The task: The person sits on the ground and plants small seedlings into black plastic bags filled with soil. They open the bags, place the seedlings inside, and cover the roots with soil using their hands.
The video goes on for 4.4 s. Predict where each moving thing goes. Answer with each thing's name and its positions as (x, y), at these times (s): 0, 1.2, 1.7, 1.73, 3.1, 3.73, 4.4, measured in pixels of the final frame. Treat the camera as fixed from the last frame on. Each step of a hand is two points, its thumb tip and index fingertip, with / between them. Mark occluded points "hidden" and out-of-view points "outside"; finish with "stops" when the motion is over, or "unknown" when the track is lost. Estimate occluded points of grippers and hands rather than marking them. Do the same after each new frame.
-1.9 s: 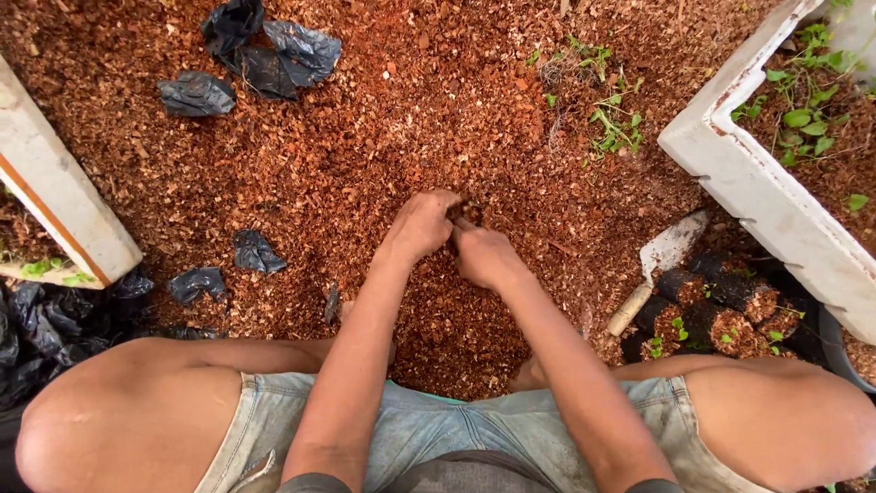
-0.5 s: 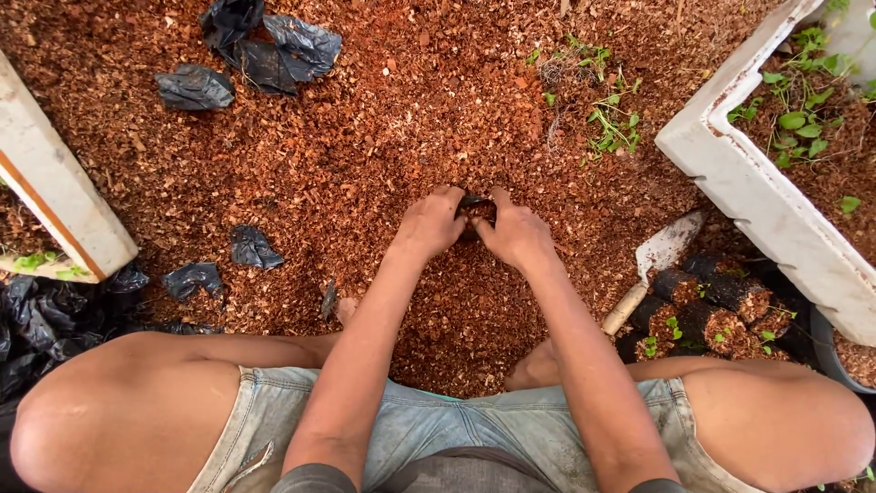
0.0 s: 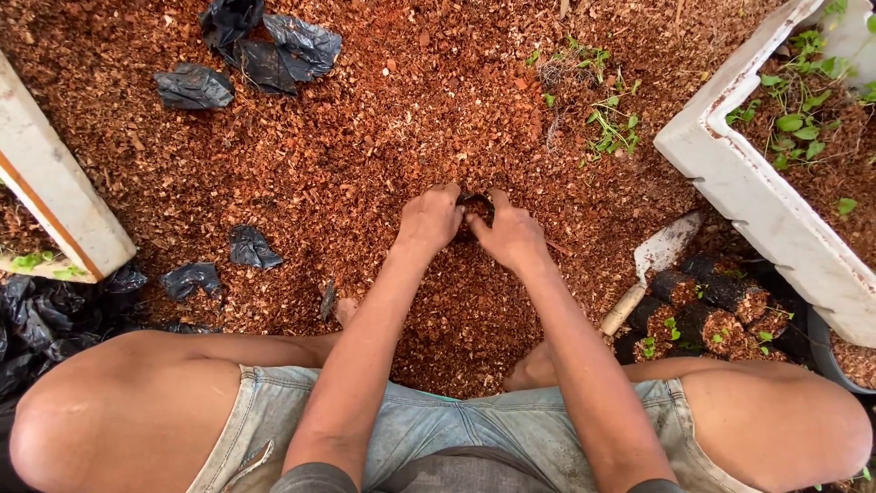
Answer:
small green seedling with roots: (610, 126) (610, 126) (610, 126) (610, 126) (610, 126) (610, 126) (634, 97)
left hand: (455, 218)/(454, 209) (457, 212)/(461, 194) (459, 210)/(457, 189) (458, 209)/(459, 190) (454, 218)/(454, 195) (456, 191)/(458, 173) (466, 174)/(474, 156)
right hand: (484, 231)/(492, 204) (477, 244)/(465, 244) (472, 248)/(462, 242) (470, 250)/(460, 245) (467, 245)/(465, 226) (589, 141)/(610, 119) (663, 98)/(657, 84)

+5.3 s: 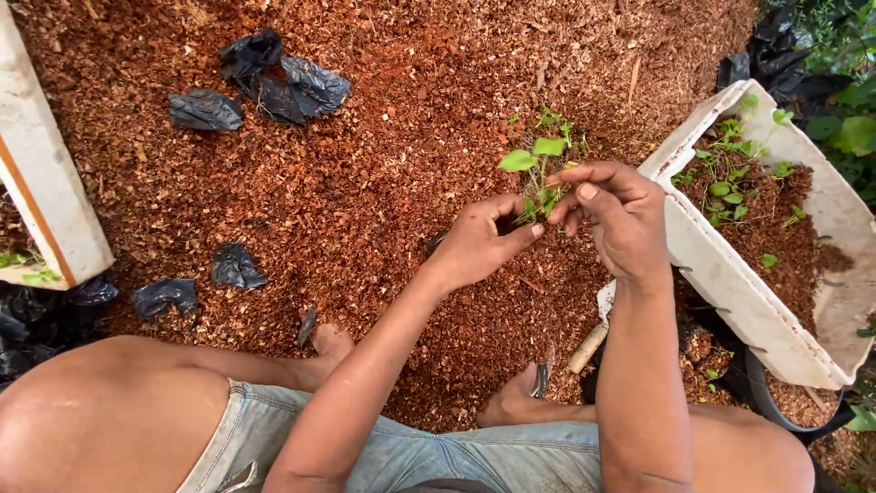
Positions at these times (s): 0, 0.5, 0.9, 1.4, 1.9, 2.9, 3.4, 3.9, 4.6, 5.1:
small green seedling with roots: (539, 203) (505, 193) (494, 201) (476, 198) (477, 201) (483, 197) (477, 185) (468, 184) (482, 187) (438, 160)
tall broad-leaved seedling: (535, 162) (512, 144) (499, 159) (544, 172) (572, 203) stops
long-stemmed green seedling: hidden hidden hidden hidden hidden (491, 233) (497, 239) (603, 152) (594, 155) (594, 155)
tiny green seedling: hidden hidden hidden hidden hidden hidden hidden hidden (496, 182) (531, 180)
left hand: (535, 231)/(539, 219) (510, 213)/(510, 190) (495, 227)/(494, 185) (485, 205)/(483, 192) (476, 192)/(472, 182) (474, 214)/(477, 202) (473, 207)/(473, 200) (466, 205)/(470, 201) (469, 205)/(473, 201) (442, 187)/(446, 181)
right hand: (583, 187)/(570, 174) (526, 207)/(524, 184) (510, 208)/(512, 198) (613, 174)/(635, 152) (474, 227)/(471, 222) (495, 207)/(491, 197) (517, 249)/(510, 236) (549, 185)/(560, 171) (484, 202)/(483, 200) (513, 190)/(508, 188)

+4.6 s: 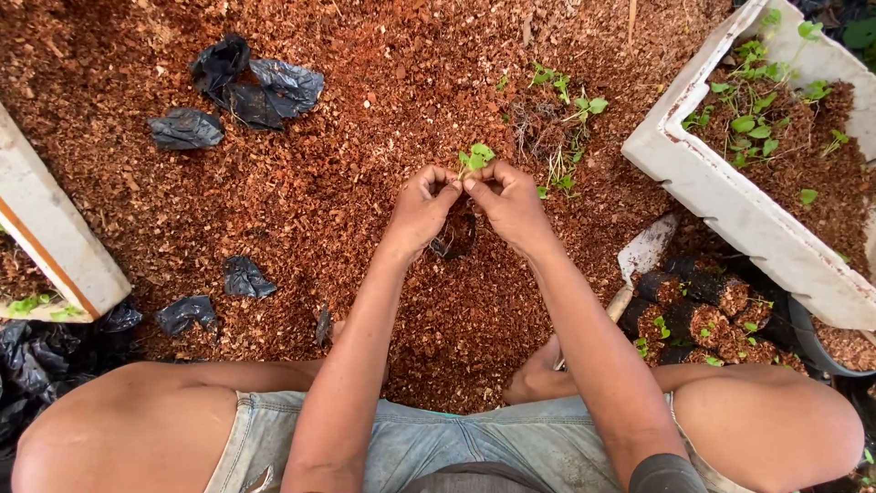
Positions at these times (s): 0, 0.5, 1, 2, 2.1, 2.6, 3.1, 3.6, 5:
small green seedling with roots: (469, 166) (421, 143) (416, 136) (492, 185) (487, 190) (490, 196) (459, 239) stops
tiny green seedling: (480, 159) (517, 151) (584, 149) hidden hidden hidden hidden hidden hidden
left hand: (455, 188)/(459, 183) (426, 172)/(430, 166) (416, 164)/(420, 157) (439, 235)/(451, 230) (436, 244)/(447, 239) (428, 251)/(443, 237) (435, 248)/(443, 235) (441, 243)/(449, 231) (450, 250)/(455, 241)
right hand: (471, 182)/(471, 179) (499, 165)/(495, 163) (575, 151)/(589, 137) (491, 201)/(498, 207) (486, 206)/(490, 211) (479, 207)/(484, 211) (467, 239)/(457, 236) (467, 235)/(464, 235) (465, 245)/(464, 237)

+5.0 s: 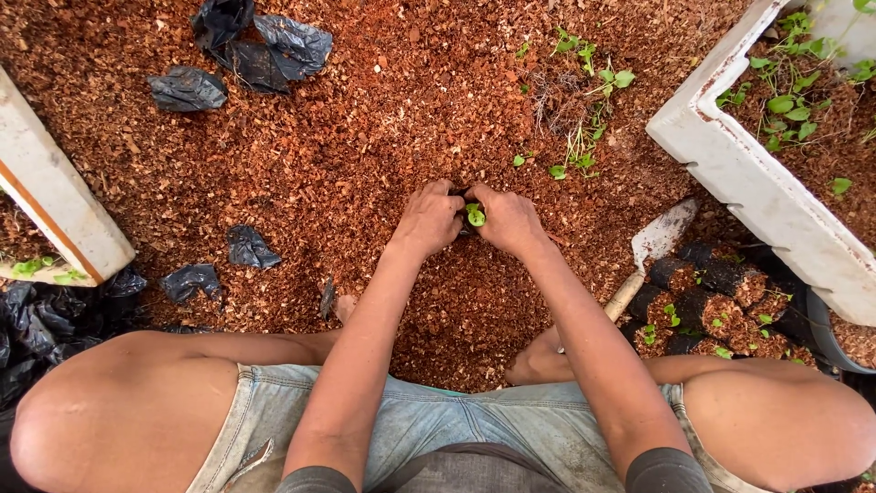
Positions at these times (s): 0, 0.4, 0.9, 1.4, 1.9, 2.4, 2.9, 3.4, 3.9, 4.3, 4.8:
small green seedling with roots: (474, 215) (472, 220) (474, 211) (479, 205) (491, 195) (489, 220) (487, 234) (488, 227) (476, 191) (465, 188) (468, 208)
left hand: (458, 224)/(463, 215) (461, 221)/(465, 208) (464, 214)/(464, 209) (465, 212)/(462, 203) (471, 210)/(474, 191) (477, 218)/(481, 217) (465, 234)/(471, 239) (468, 219)/(472, 223) (462, 200)/(467, 196) (458, 198)/(462, 192) (448, 192)/(459, 182)
right hand: (473, 220)/(473, 212) (476, 224)/(476, 217) (488, 218)/(475, 209) (466, 271)/(488, 247) (475, 279)/(484, 251) (495, 256)/(498, 232) (478, 195)/(467, 182) (459, 168)/(451, 177) (467, 270)/(486, 240) (494, 258)/(491, 247) (500, 214)/(498, 204)

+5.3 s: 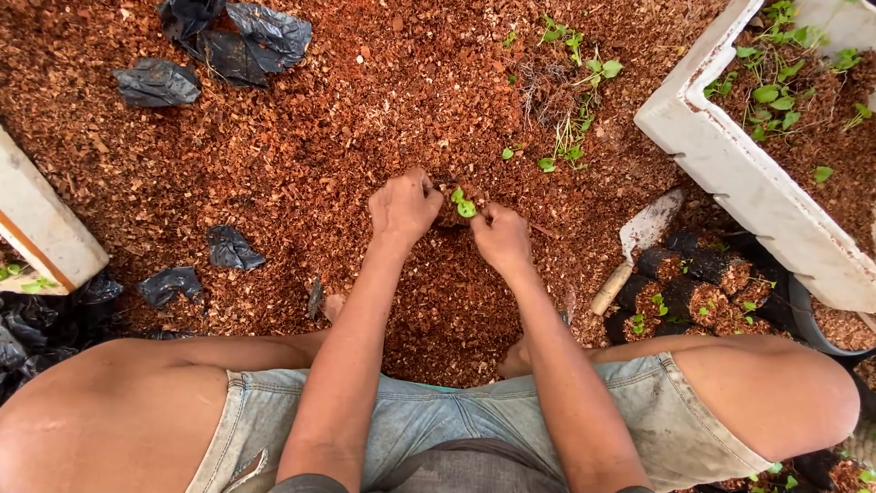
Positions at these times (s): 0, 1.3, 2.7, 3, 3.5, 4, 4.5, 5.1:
left hand: (430, 195)/(428, 197) (437, 215)/(430, 193) (437, 205)/(447, 192) (441, 214)/(454, 202) (438, 212)/(454, 192) (435, 211)/(442, 204) (444, 218)/(439, 196) (440, 222)/(441, 197)
right hand: (476, 222)/(475, 226) (481, 212)/(486, 203) (462, 221)/(469, 207) (469, 225)/(468, 200) (472, 224)/(465, 190) (471, 223)/(468, 216) (465, 223)/(467, 210) (458, 261)/(484, 233)

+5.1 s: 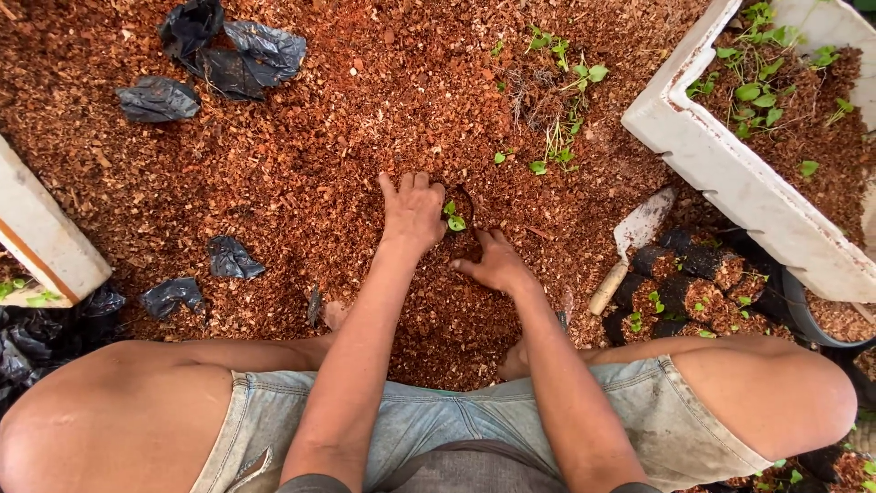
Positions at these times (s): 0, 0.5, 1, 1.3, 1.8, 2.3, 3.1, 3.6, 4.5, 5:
small green seedling with roots: (453, 216) (455, 205) (445, 192) (440, 192) (445, 198) (446, 200) (446, 200) (446, 200) hidden hidden
left hand: (434, 225)/(434, 201) (445, 217)/(449, 214) (442, 202)/(446, 201) (443, 205)/(445, 200) (448, 213)/(448, 212) (423, 184)/(425, 197) (427, 164)/(435, 189) (440, 194)/(448, 183) (447, 208)/(453, 200) (442, 210)/(452, 203)
right hand: (452, 263)/(477, 235) (472, 281)/(473, 257) (460, 216)/(464, 198) (471, 219)/(464, 207) (459, 235)/(449, 223) (474, 199)/(469, 192) (481, 200)/(465, 216) (452, 258)/(470, 229) (457, 272)/(467, 248) (472, 214)/(475, 194)

